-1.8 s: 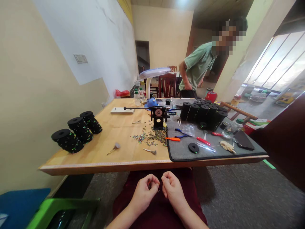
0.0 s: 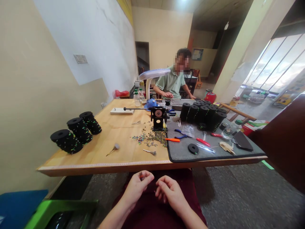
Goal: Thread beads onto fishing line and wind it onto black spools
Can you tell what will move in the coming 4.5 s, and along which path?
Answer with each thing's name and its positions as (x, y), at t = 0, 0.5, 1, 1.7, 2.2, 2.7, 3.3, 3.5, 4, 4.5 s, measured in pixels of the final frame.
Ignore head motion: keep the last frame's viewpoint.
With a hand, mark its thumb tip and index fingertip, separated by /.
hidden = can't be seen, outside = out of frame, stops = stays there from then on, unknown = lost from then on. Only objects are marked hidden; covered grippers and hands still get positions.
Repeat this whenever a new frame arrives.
grey-headed tool with silver shaft: (151, 152) (151, 152) (151, 152) (151, 152) (153, 152) (155, 185) (157, 189) (157, 188) (153, 185) (153, 186)
left hand: (155, 175)/(152, 180) (154, 175)/(151, 182) (156, 176)/(154, 182) (136, 152)/(138, 144) (151, 153)/(156, 152) (158, 182)/(155, 182) (162, 185)/(156, 187) (161, 184)/(157, 184) (158, 179)/(155, 182) (159, 179)/(156, 183)
right hand: (158, 180)/(159, 186) (159, 181)/(159, 181) (152, 183)/(154, 182) (162, 176)/(164, 182) (164, 175)/(166, 181) (160, 177)/(163, 184) (158, 179)/(162, 184) (158, 178)/(162, 184) (157, 181)/(161, 189) (156, 185)/(159, 191)

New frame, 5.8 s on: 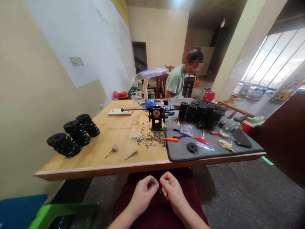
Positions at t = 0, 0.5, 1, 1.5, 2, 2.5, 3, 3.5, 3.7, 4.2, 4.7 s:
grey-headed tool with silver shaft: (152, 183) (148, 178) (143, 178) (145, 178) (147, 180) (148, 182) (151, 183) (156, 189) (156, 190) (155, 187) (152, 183)
left hand: (160, 184)/(158, 189) (156, 177)/(156, 180) (151, 179)/(151, 179) (156, 177)/(155, 181) (158, 180)/(156, 185) (155, 180)/(155, 185) (157, 180)/(157, 177) (161, 183)/(158, 186) (162, 184)/(158, 187) (160, 181)/(157, 184) (157, 178)/(154, 181)
right hand: (161, 176)/(163, 182) (158, 189)/(160, 189) (162, 184)/(163, 184) (157, 183)/(159, 186) (154, 183)/(158, 187) (155, 182)/(156, 177) (159, 177)/(162, 182) (158, 176)/(161, 182) (157, 177)/(161, 182) (159, 176)/(162, 181) (159, 180)/(163, 185)

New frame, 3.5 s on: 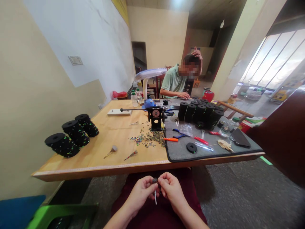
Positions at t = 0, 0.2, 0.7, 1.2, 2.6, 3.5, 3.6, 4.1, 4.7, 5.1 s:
grey-headed tool with silver shaft: (155, 190) (155, 190) (154, 187) (151, 183) (154, 183) (149, 178) (147, 176) (140, 175) (144, 183) (145, 186)
left hand: (160, 184)/(157, 187) (162, 184)/(158, 188) (159, 181)/(157, 184) (156, 178)/(153, 181) (158, 182)/(157, 186) (156, 176)/(156, 179) (155, 175)/(155, 177) (149, 174)/(149, 175) (156, 176)/(154, 180) (157, 179)/(156, 182)
right hand: (158, 176)/(161, 182) (157, 177)/(160, 183) (158, 176)/(161, 182) (158, 180)/(162, 185) (162, 174)/(163, 180) (157, 188)/(160, 190) (158, 189)/(160, 190) (162, 186)/(164, 186) (158, 186)/(161, 189) (158, 185)/(161, 188)

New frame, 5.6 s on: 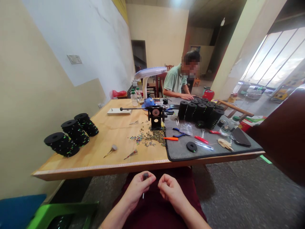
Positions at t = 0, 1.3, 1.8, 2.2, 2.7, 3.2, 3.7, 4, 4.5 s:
grey-headed tool with silver shaft: (144, 183) (125, 150) (127, 150) stops
left hand: (156, 176)/(154, 181) (128, 152)/(129, 151) (130, 145)/(130, 146) (158, 144)/(159, 143) (163, 143)/(164, 140) (162, 169)/(161, 169) (157, 179)/(157, 178) stops
right hand: (158, 184)/(161, 186) (162, 170)/(165, 175) (164, 171)/(167, 176) (165, 171)/(168, 176) (185, 161)/(186, 167) (170, 177)/(173, 183) (159, 183)/(163, 190) stops

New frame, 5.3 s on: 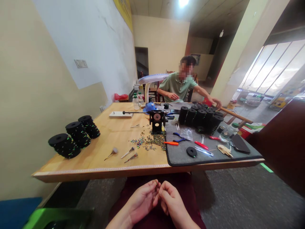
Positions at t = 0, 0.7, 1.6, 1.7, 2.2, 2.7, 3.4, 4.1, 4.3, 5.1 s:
grey-headed tool with dark shaft: (132, 157) (132, 157) (132, 157) (132, 157) (132, 157) (132, 157) (132, 157) (132, 157) (132, 157) (142, 173)
left hand: (157, 183)/(157, 182) (158, 183)/(158, 183) (160, 186)/(161, 186) (160, 185)/(160, 187) (156, 178)/(154, 184) (149, 167)/(147, 168) (160, 160)/(157, 164) (159, 176)/(156, 183) (155, 172)/(152, 178) (149, 174)/(147, 173)
right hand: (159, 187)/(162, 194) (159, 187)/(162, 194) (158, 184)/(159, 191) (158, 184)/(160, 192) (156, 189)/(158, 194) (162, 184)/(162, 190) (166, 182)/(163, 184) (154, 186)/(157, 191) (155, 184)/(160, 189) (159, 179)/(161, 185)

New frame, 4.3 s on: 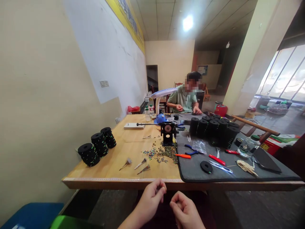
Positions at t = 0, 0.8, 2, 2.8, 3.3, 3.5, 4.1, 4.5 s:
grey-headed tool with dark shaft: (144, 169) (155, 187) (163, 205) (163, 200) (165, 203) stops
left hand: (168, 186)/(165, 193) (161, 188)/(159, 187) (172, 205)/(166, 210) (171, 202)/(168, 204) (173, 204)/(169, 206) stops
right hand: (169, 200)/(173, 208) (172, 195)/(174, 203) (169, 201)/(171, 207) (168, 205)/(172, 214) (171, 199)/(174, 207) (170, 200)/(173, 206) (172, 199)/(175, 205) (170, 200)/(172, 207)

